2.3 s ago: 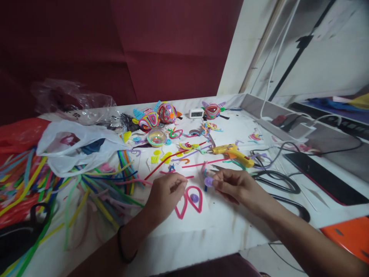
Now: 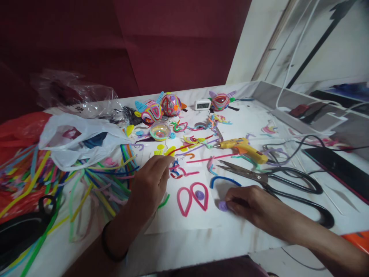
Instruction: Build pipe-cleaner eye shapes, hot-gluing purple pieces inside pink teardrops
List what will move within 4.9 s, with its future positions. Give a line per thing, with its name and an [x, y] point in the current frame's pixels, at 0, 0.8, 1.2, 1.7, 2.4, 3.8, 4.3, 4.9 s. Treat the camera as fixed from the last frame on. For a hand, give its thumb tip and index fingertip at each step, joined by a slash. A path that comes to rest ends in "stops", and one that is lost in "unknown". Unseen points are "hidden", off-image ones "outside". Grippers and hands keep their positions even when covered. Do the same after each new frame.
purple pipe-cleaner coil: [223, 205] [221, 204] [221, 206] [190, 198] [185, 202] stops
left hand: [167, 164]/[174, 162] [172, 174]/[179, 165] [174, 172]/[180, 166] [174, 171]/[179, 167] [175, 174]/[180, 176] [190, 219]/[182, 197] [191, 222]/[181, 195] [181, 189]/[185, 190]
right hand: [225, 203]/[231, 214] [224, 211]/[220, 206] [223, 210]/[223, 211] [190, 201]/[188, 201] [215, 190]/[210, 188] [236, 218]/[232, 219] [238, 221]/[235, 221] [222, 203]/[218, 204]

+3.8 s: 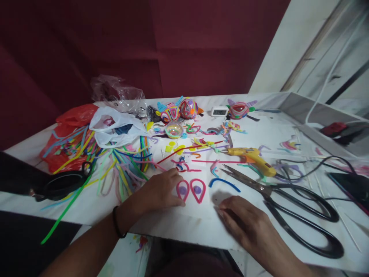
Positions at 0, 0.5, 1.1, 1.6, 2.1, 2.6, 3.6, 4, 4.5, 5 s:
purple pipe-cleaner coil: [182, 190] [182, 190] [182, 190] [183, 189] [182, 185] [179, 172] [189, 183] [199, 189] stops
purple pipe-cleaner coil: [197, 189] [197, 189] [197, 189] [198, 190] [198, 189] [183, 191] stops
left hand: [184, 205]/[181, 187] [185, 207]/[181, 185] [181, 178]/[185, 180] [182, 189]/[181, 192] [183, 191]/[183, 191] [179, 172]/[179, 172] [189, 182]/[191, 186] [197, 186]/[198, 191] [188, 179]/[191, 184] [181, 191]/[187, 188]
right hand: [224, 213]/[220, 212] [226, 216]/[222, 214] [213, 197]/[210, 198] [198, 192]/[193, 189] [201, 191]/[197, 191] [187, 191]/[181, 195] [210, 178]/[207, 182] [220, 185]/[215, 189] [215, 188]/[209, 192] [197, 189]/[192, 187]

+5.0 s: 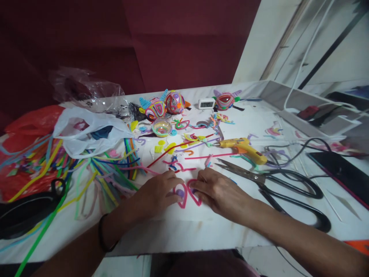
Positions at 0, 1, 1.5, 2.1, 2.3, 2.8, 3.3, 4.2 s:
short red pipe-cleaner piece: hidden [174, 170] [174, 170] [174, 170] [174, 170] [176, 171] [175, 167] [181, 173]
left hand: [178, 196]/[184, 191] [179, 213]/[182, 194] [180, 211]/[182, 194] [177, 200]/[180, 192] [164, 179]/[168, 181] [171, 173]/[172, 177] [169, 166]/[170, 172] [173, 176]/[180, 181]
right hand: [195, 191]/[188, 190] [203, 198]/[201, 197] [202, 201]/[197, 194] [206, 190]/[202, 195] [210, 188]/[206, 191] [202, 173]/[201, 179] [193, 168]/[190, 174] [186, 175]/[190, 184]

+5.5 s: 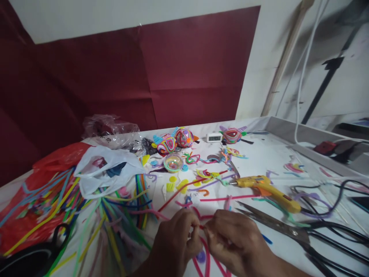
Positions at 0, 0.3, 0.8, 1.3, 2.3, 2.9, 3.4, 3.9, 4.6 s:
short red pipe-cleaner piece: [202, 226] [202, 219] [202, 216] [203, 216] [202, 217] [203, 215] [206, 220] [220, 237] [219, 237]
left hand: [190, 225]/[199, 232] [195, 218]/[197, 221] [195, 214]/[196, 225] [192, 218]/[197, 224] [196, 221]/[198, 228] [196, 221]/[200, 233] [203, 222]/[204, 236] [206, 230]/[209, 235] [210, 241]/[214, 249]
right hand: [210, 228]/[216, 252] [210, 220]/[216, 240] [208, 218]/[206, 221] [210, 220]/[204, 213] [212, 218]/[206, 222] [206, 218]/[209, 235] [208, 224]/[208, 227] [231, 239]/[230, 247] [228, 239]/[229, 250]

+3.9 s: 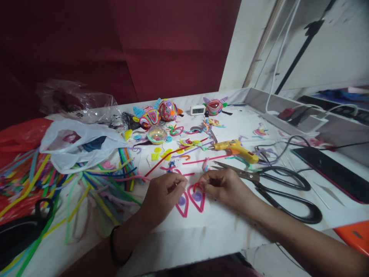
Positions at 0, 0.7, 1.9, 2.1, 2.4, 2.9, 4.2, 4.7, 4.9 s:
short red pipe-cleaner piece: [195, 186] [195, 187] [196, 188] [197, 188] [198, 188] [200, 190] stops
left hand: [184, 183]/[187, 187] [187, 191]/[190, 196] [200, 211]/[195, 197] [200, 211]/[196, 198] [199, 209]/[196, 198] [199, 209]/[196, 197] [197, 207]/[197, 198] [201, 211]/[196, 197] [203, 212]/[196, 195]
right hand: [204, 186]/[202, 192] [201, 188]/[202, 194] [202, 191]/[202, 196] [203, 193]/[203, 198] [203, 190]/[203, 196] [209, 196]/[204, 196] [206, 198]/[201, 196] [206, 197]/[203, 197] [211, 195]/[206, 195]

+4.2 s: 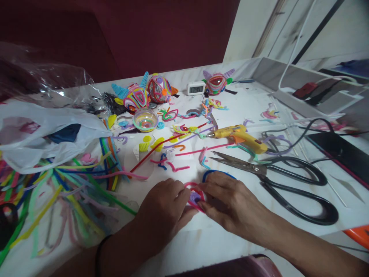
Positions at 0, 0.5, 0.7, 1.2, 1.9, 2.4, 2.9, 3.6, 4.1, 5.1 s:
left hand: [191, 207]/[190, 198] [195, 211]/[189, 196] [197, 212]/[190, 194] [200, 214]/[192, 194] [192, 207]/[194, 190] [192, 206]/[193, 194] [193, 207]/[192, 194] [192, 206]/[194, 201] [191, 203]/[194, 192] [191, 204]/[192, 200]
right hand: [202, 199]/[196, 196] [202, 199]/[198, 197] [207, 195]/[202, 194] [203, 195]/[202, 198] [198, 196]/[195, 198] [198, 197]/[195, 198] [202, 188]/[203, 195] [201, 187]/[201, 192] [197, 186]/[198, 191] [198, 195]/[194, 193]

